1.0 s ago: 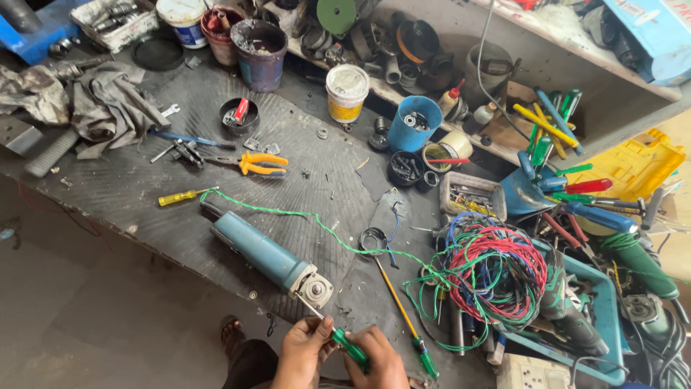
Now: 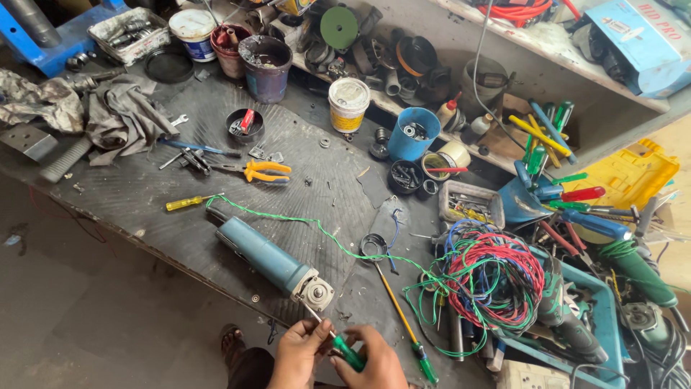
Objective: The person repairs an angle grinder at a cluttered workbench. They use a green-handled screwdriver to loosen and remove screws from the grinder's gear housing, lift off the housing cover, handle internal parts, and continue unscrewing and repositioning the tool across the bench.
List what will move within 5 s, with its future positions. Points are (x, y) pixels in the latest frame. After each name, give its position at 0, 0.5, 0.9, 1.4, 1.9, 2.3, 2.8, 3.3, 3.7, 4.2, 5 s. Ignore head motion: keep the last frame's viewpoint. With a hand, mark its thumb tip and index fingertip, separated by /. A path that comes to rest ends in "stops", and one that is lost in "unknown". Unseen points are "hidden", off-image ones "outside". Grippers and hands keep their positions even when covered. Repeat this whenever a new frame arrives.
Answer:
green-handled screwdriver: (339, 344) (338, 344) (337, 345) (340, 343) (378, 331) (377, 319) (375, 322) (337, 342) (350, 359) (358, 372) (341, 348)
small dark screw: hidden hidden hidden hidden hidden (331, 196) (333, 193) (282, 295) (293, 323) (308, 337) (299, 301)
left hand: (332, 311)/(331, 315) (330, 312)/(334, 316) (324, 314)/(328, 319) (292, 303)/(299, 288) (310, 310)/(315, 300) (336, 195)/(336, 190) (347, 199)/(349, 191) (273, 282)/(283, 278) (289, 320)/(297, 313) (309, 330)/(319, 328) (299, 301)/(299, 308)
right hand: (340, 361)/(351, 332) (336, 360)/(348, 337) (335, 359)/(345, 346) (339, 356)/(342, 344) (369, 336)/(375, 321) (367, 322)/(376, 311) (362, 321)/(377, 305) (336, 355)/(343, 334) (347, 375)/(353, 350) (351, 378)/(351, 365) (340, 361)/(350, 348)

